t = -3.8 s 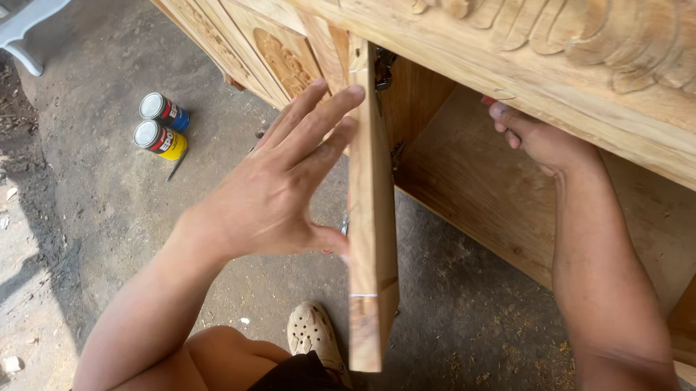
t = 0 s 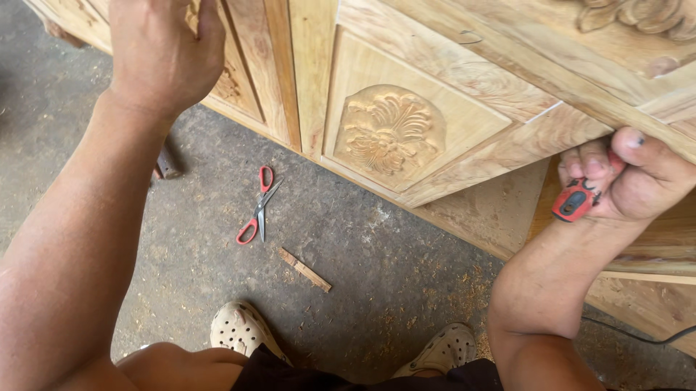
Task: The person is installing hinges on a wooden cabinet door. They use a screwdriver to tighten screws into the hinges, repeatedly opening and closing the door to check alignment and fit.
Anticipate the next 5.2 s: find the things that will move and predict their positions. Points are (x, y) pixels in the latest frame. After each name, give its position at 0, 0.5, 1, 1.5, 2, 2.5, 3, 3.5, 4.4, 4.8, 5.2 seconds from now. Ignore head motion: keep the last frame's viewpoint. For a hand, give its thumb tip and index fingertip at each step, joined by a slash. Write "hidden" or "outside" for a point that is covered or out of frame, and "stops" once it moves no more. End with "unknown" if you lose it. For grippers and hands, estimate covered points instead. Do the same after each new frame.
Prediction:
carved wooden cabinet door: (435, 119) (426, 103) (419, 111) (417, 115) (418, 105) (422, 108) (409, 135) (310, 184) (295, 182) (293, 181) (308, 174)
red-handled screwdriver: (582, 195) (579, 191) (575, 193) (564, 197) (564, 193) (564, 201) (521, 194) (395, 159) (387, 78) (383, 81) hidden
right hand: (632, 142)/(623, 169) (607, 138)/(596, 142) (615, 140)/(606, 151) (609, 145)/(603, 156) (603, 146)/(602, 170) (571, 142)/(564, 149) (538, 158)/(521, 149) (378, 158)/(369, 142) (380, 82)/(380, 76) (378, 85)/(380, 85) (404, 80)/(407, 65)

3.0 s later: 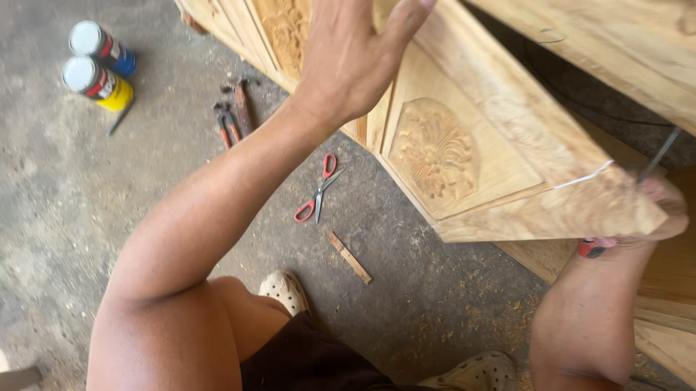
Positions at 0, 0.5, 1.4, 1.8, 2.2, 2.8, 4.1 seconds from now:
carved wooden cabinet door: (489, 136) (378, 168) (364, 163) (362, 162) (378, 155) (373, 150) (367, 154)
red-handled screwdriver: (614, 223) (469, 160) (477, 75) (471, 77) hidden hidden (501, 89)
left hand: (422, 6)/outside (396, 55)/outside (383, 62)/outside (376, 64)/outside (403, 98)/(369, 3) (382, 121)/(353, 5) (383, 122)/(350, 5)
right hand: (647, 185)/(626, 171) (450, 157)/(444, 139) (468, 78)/(469, 72) (465, 81)/(468, 82) (495, 79)/(501, 63) (486, 56)/(500, 26) (490, 61)/(482, 75)

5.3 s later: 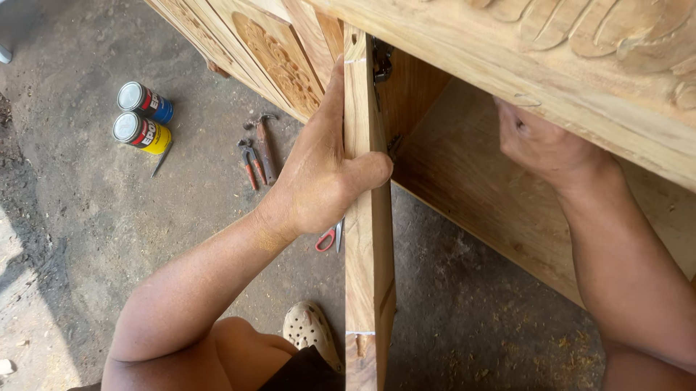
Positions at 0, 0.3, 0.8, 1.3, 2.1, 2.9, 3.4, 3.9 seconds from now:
red-handled screwdriver: hidden hidden (475, 89) (473, 90) (458, 99) (435, 105) (443, 96) (444, 106)
left hand: (377, 169)/(334, 55) (379, 170)/(339, 44) (376, 171)/(335, 49) (376, 172)/(334, 50) (375, 147)/(323, 38) (377, 127)/(342, 34) (378, 126)/(341, 32) (378, 124)/(345, 27)
right hand: (501, 96)/(505, 87) (508, 97)/(511, 75) (505, 93)/(505, 100) (488, 93)/(476, 89) (473, 103)/(465, 90) (437, 125)/(434, 105) (448, 114)/(451, 90) (458, 106)/(452, 82)

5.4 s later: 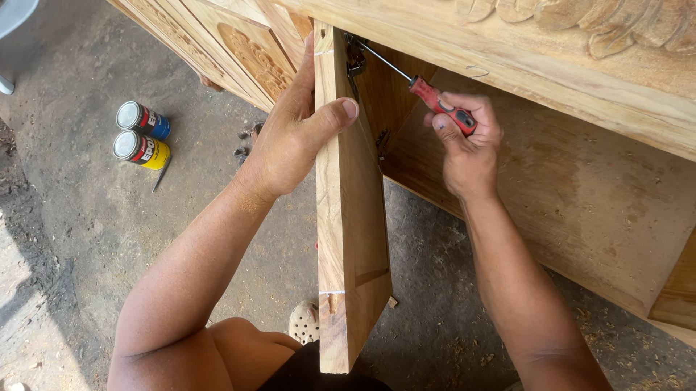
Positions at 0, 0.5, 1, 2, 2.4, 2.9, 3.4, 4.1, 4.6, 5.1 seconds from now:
red-handled screwdriver: (426, 93) (425, 91) (434, 80) (439, 80) (441, 79) (447, 76) (470, 68) (472, 174) (489, 131) (438, 74)
left hand: (351, 111)/(314, 28) (354, 109)/(315, 27) (353, 109)/(314, 26) (355, 106)/(311, 31) (356, 106)/(311, 29) (357, 105)/(312, 26) (359, 105)/(311, 31) (351, 111)/(333, 42) (356, 109)/(332, 35) (358, 109)/(320, 25)
right hand: (446, 108)/(452, 96) (456, 99)/(456, 98) (455, 94)/(465, 81) (457, 93)/(468, 87) (463, 89)/(479, 70) (474, 81)/(478, 71) (506, 72)/(509, 63) (494, 166)/(491, 168) (515, 128)/(514, 127) (459, 80)/(467, 72)

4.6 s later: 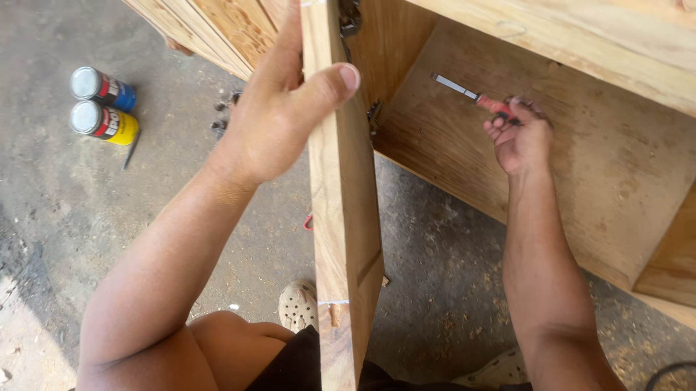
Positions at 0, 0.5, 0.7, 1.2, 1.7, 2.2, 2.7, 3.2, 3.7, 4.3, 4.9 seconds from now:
carved wooden cabinet door: (343, 195) (342, 190) (342, 191) (341, 193) (340, 188) (341, 186) (341, 186) (342, 187) (342, 186) (378, 191) (384, 185)
red-handled screwdriver: (487, 103) (439, 37) (437, 39) (432, 42) (424, 49) (432, 49) (434, 53) (428, 52) (438, 41) hidden hidden
left hand: (351, 78)/outside (353, 78)/outside (349, 82)/outside (348, 83)/outside (344, 84)/outside (348, 82)/outside (350, 80)/outside (348, 81)/outside (353, 75)/outside (377, 56)/outside (382, 49)/outside
right hand: (515, 100)/(513, 98) (462, 45)/(471, 35) (456, 49)/(465, 39) (466, 52)/(471, 47) (451, 65)/(455, 50) (443, 64)/(449, 52) (446, 70)/(452, 50) (437, 68)/(447, 53) (438, 63)/(456, 45) (360, 27)/(346, 12) (345, 16)/(335, 12)

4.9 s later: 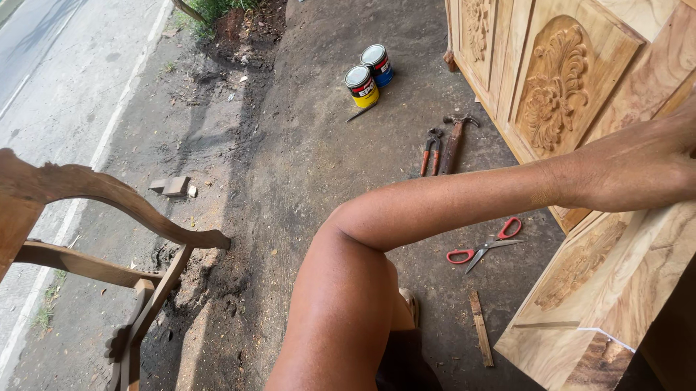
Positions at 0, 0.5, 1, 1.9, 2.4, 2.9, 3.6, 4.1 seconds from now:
carved wooden cabinet door: (604, 293) (628, 260) (609, 261) (609, 266) (607, 263) (606, 262) (619, 268) (619, 269)
right hand: (683, 125)/(670, 117) outside outside outside outside outside outside outside

